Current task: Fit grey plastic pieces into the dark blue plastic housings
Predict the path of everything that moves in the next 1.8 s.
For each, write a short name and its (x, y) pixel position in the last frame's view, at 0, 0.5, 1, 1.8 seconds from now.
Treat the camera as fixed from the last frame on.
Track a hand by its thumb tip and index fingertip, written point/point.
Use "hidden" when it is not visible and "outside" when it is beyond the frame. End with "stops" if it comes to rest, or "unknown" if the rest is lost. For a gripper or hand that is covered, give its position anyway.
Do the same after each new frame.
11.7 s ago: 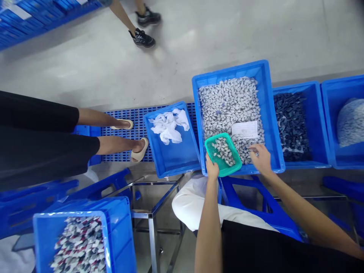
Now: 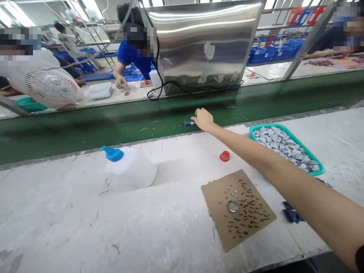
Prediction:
small grey plastic piece: (192, 123) (188, 129) (188, 129) hidden
dark blue plastic housing: hidden hidden (210, 262) (219, 236)
small grey plastic piece: hidden hidden (289, 168) (251, 211)

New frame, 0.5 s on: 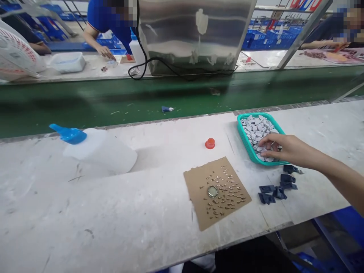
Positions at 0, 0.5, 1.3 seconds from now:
dark blue plastic housing: hidden (180, 244) (192, 220)
small grey plastic piece: hidden (267, 156) (227, 196)

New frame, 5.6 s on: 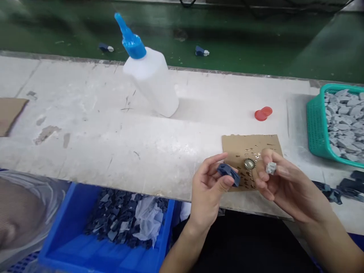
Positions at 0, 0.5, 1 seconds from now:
dark blue plastic housing: (229, 173) (225, 177) (218, 172)
left hand: (238, 175)/(228, 158) (243, 189)/(229, 168) (225, 180)/(225, 168)

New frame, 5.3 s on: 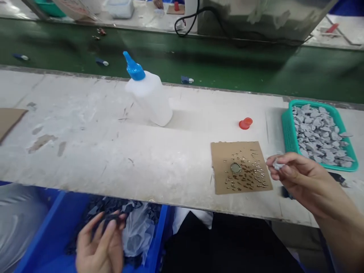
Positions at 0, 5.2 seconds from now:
left hand: (117, 220)/(106, 218) (218, 183)/(215, 172)
right hand: (278, 169)/(275, 166) (252, 173)/(235, 165)

